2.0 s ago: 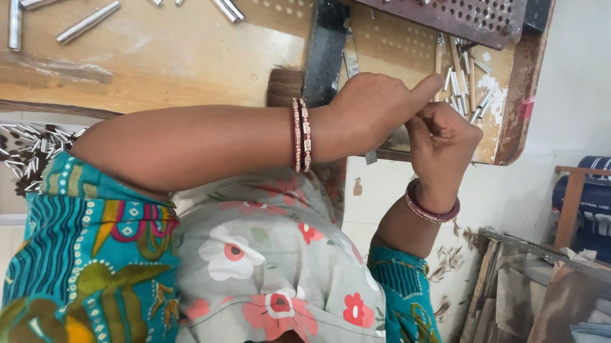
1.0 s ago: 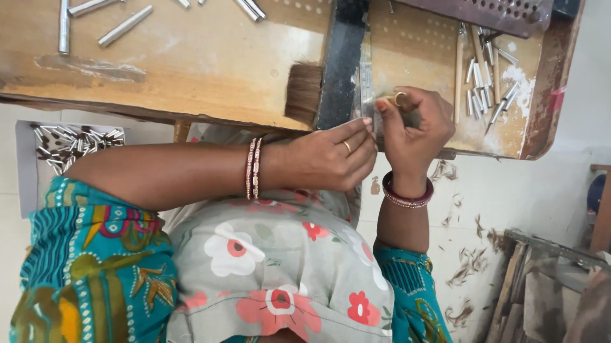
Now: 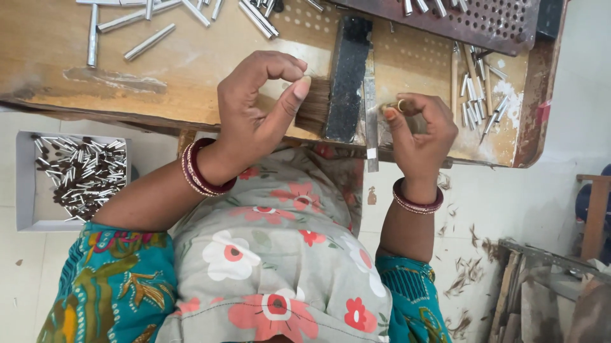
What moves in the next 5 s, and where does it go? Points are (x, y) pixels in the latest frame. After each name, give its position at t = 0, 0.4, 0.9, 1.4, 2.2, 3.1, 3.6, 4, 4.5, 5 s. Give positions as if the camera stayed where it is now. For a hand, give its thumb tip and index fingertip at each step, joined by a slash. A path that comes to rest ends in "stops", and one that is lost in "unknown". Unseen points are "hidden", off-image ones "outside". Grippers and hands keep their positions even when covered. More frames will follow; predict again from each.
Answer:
small brass tube mould: (399, 107) (402, 106) (401, 105) (393, 107) (387, 103) stops
silver metal ferrule: hidden hidden hidden hidden hidden hidden hidden (348, 124) (363, 151) (364, 156)
small tuft of brown bristles: hidden hidden hidden (310, 83) (391, 134) (367, 147) (400, 144) (383, 137) (382, 156) hidden
left hand: (303, 82)/(294, 80) (302, 80)/(291, 84) (303, 88)/(292, 83) (309, 89)/(299, 82) (383, 140)/(378, 140) (352, 145)/(352, 143) outside (329, 123)/(341, 97) (345, 151)/(357, 142) (346, 156)/(359, 143)
right hand: (382, 108)/(399, 105) (377, 107)/(398, 108) (376, 107)/(397, 109) (405, 95)/(413, 98) (399, 156)/(399, 137) (368, 146)/(374, 145) (414, 148)/(419, 140) (402, 147)/(401, 136) (396, 162)/(393, 147) (378, 160)/(390, 151)

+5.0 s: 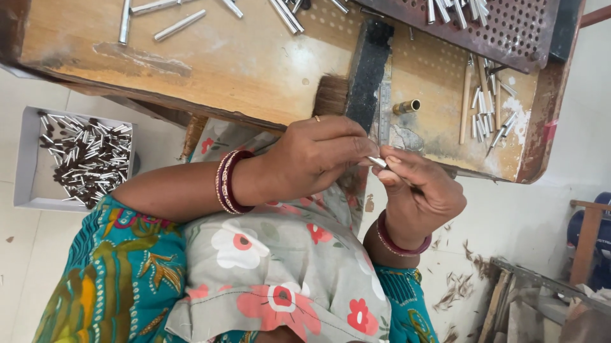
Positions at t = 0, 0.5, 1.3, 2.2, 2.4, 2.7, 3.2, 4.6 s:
thin wooden stick: (466, 101) (466, 101) (466, 101) (375, 156) (375, 156) (370, 158) (448, 104) (448, 104)
silver metal ferrule: (375, 161) (367, 160) (357, 145) (351, 107) (353, 112) (353, 115) (359, 133) (371, 163)
small tuft of brown bristles: hidden hidden hidden hidden (333, 79) (333, 81) (357, 120) (377, 149)
left hand: (357, 160)/(372, 148) (359, 162)/(368, 152) (358, 157)/(362, 146) (340, 96)/(348, 89) (343, 103)/(347, 103) (345, 106)/(343, 111) (365, 138)/(348, 134) (372, 173)/(364, 167)
right hand: (388, 166)/(400, 159) (394, 183)/(406, 162) (371, 162)/(382, 150) (389, 171)/(398, 169) (388, 170)/(396, 167) (377, 168)/(389, 163) (417, 143)/(433, 129) (357, 178)/(366, 173)

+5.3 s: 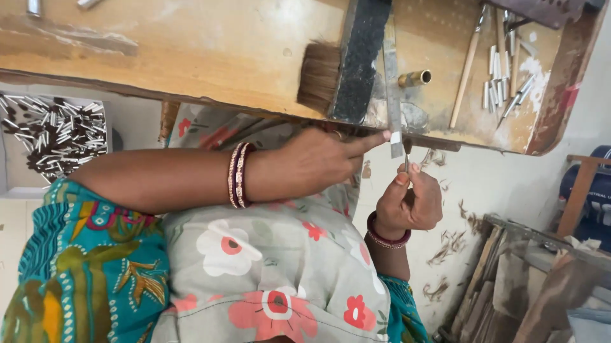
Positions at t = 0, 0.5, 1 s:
silver metal ferrule: (407, 165) (393, 175) (387, 165)
small tuft of brown bristles: (408, 146) (391, 157) (400, 153)
left hand: (345, 184)/(342, 167) (361, 165)/(360, 149) (390, 174)/(382, 174)
right hand: (407, 171)/(414, 166) (397, 179)/(398, 172) (380, 175)/(383, 181)

